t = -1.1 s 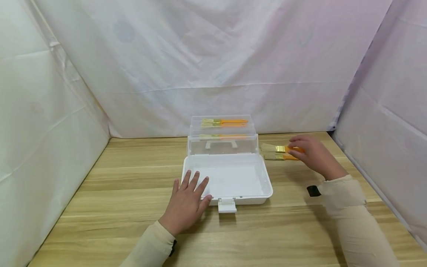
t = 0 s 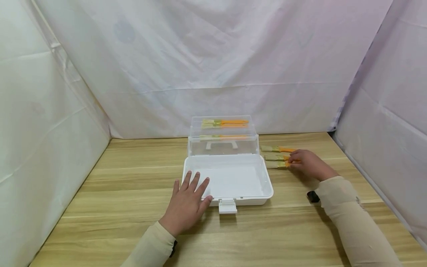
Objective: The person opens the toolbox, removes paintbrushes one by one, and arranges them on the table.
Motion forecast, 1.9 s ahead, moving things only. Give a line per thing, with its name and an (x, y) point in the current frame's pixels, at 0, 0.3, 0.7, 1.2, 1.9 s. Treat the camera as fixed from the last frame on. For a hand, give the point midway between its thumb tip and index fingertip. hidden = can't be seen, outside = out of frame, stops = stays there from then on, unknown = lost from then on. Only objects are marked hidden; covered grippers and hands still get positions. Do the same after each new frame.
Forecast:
orange-handled paintbrush: (288, 165) (287, 164) (286, 165) (279, 166) (279, 166)
right hand: (291, 167) (289, 167) (290, 168) (288, 160) (257, 136)

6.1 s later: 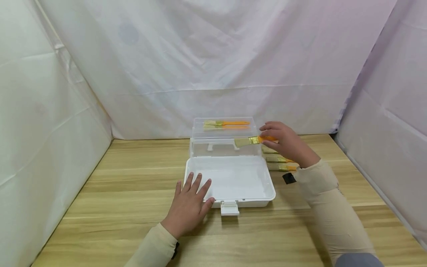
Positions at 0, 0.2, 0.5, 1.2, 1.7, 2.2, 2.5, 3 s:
orange-handled paintbrush: hidden (268, 146) (279, 152) (294, 169) (293, 176) stops

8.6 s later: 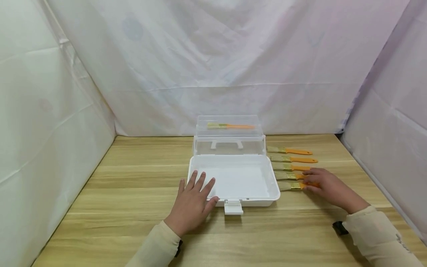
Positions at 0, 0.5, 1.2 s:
right hand: (306, 189) (307, 190) (290, 157)

